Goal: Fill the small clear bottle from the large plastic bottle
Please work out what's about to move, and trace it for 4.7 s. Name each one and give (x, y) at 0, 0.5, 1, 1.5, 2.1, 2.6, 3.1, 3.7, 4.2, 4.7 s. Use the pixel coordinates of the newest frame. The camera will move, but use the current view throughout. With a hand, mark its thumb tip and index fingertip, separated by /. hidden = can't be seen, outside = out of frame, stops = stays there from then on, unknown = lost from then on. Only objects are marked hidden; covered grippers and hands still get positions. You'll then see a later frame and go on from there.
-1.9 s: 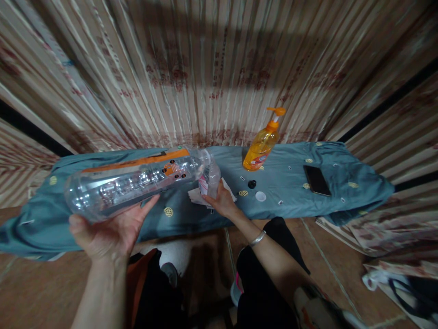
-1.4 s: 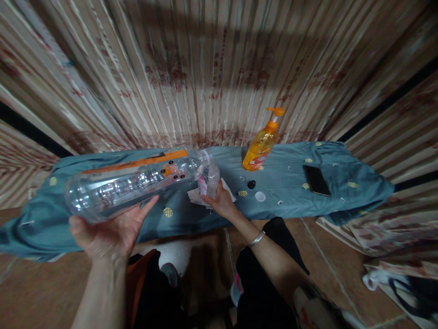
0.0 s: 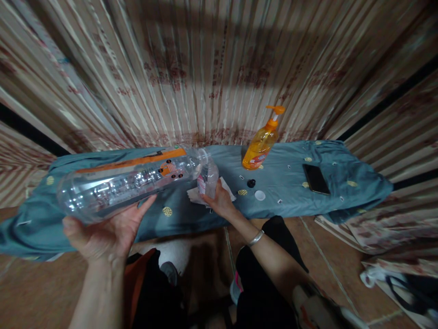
left hand: (63, 219)/(111, 171) (58, 219)/(112, 171) (63, 220)/(102, 170) (66, 221)/(106, 175) (79, 224)/(111, 190) (121, 208)/(112, 197) (124, 207)/(116, 197) (123, 209)/(116, 187) (121, 209)/(115, 196) (124, 206)/(117, 197)

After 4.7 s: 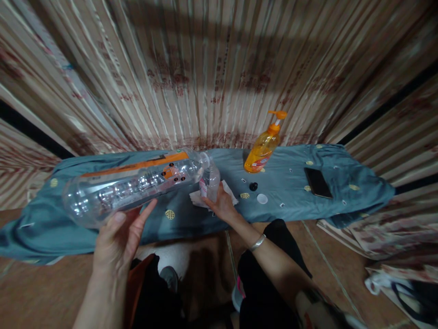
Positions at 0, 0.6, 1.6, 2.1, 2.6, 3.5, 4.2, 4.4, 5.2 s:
left hand: (132, 208)/(124, 199) (131, 208)/(123, 198) (130, 209)/(123, 197) (131, 207)/(123, 197) (130, 210)/(123, 194) (128, 211)/(122, 196) (108, 217)/(113, 198) (98, 221)/(115, 197) (105, 212)/(113, 197)

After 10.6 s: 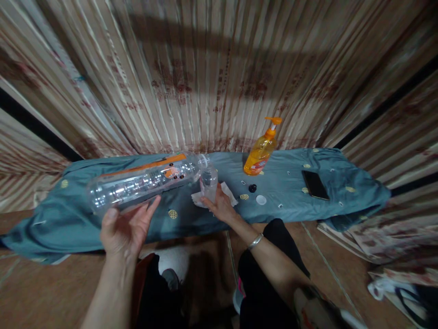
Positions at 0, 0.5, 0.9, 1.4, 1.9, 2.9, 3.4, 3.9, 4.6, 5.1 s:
large clear plastic bottle with orange label: (144, 183) (143, 181) (141, 181) (141, 181) (138, 184) (138, 181) (134, 182) (133, 183) stops
left hand: (122, 206)/(126, 194) (118, 204)/(127, 192) (115, 206)/(128, 190) (115, 207)/(126, 191) (114, 206)/(120, 197) (112, 205)/(122, 190) (107, 206)/(117, 192) (105, 208)/(119, 193) (110, 208)/(118, 193) (114, 209)/(115, 193)

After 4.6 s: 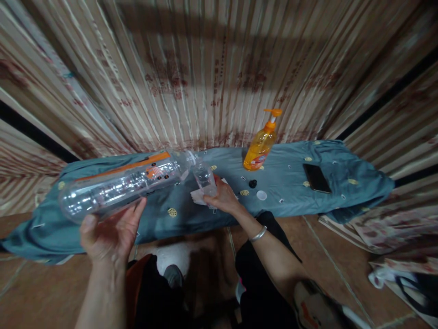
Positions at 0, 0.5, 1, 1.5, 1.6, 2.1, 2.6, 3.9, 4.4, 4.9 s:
large clear plastic bottle with orange label: (126, 184) (125, 186) (127, 188) (127, 193) (125, 194) (125, 195) (126, 194) (135, 184) stops
left hand: (102, 212)/(111, 195) (105, 213)/(107, 195) (110, 218)/(107, 201) (112, 221)/(109, 201) (113, 222)/(110, 202) (111, 222)/(105, 207) (111, 222)/(108, 203) (103, 208)/(116, 192) (98, 212)/(115, 193) (101, 212)/(120, 191)
right hand: (202, 196)/(203, 174) (203, 194)/(206, 172) (202, 195)/(209, 173) (203, 195)/(209, 175) (202, 195)/(208, 175) (203, 195)/(208, 175) (203, 195)/(207, 175) (206, 192)/(213, 173) (205, 194)/(212, 173) (203, 196)/(206, 176)

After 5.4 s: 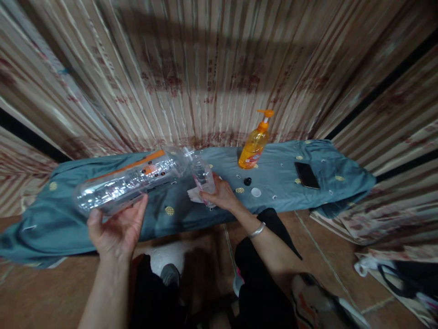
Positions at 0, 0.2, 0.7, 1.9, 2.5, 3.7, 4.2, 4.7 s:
large clear plastic bottle with orange label: (132, 181) (131, 182) (129, 183) (130, 186) (133, 189) (135, 190) (137, 188) (137, 187)
left hand: (101, 209)/(114, 190) (103, 210)/(114, 191) (99, 211)/(114, 192) (109, 214)/(106, 195) (118, 218)/(111, 193) (130, 214)/(112, 188) (130, 209)/(108, 180) (131, 207)/(111, 178)

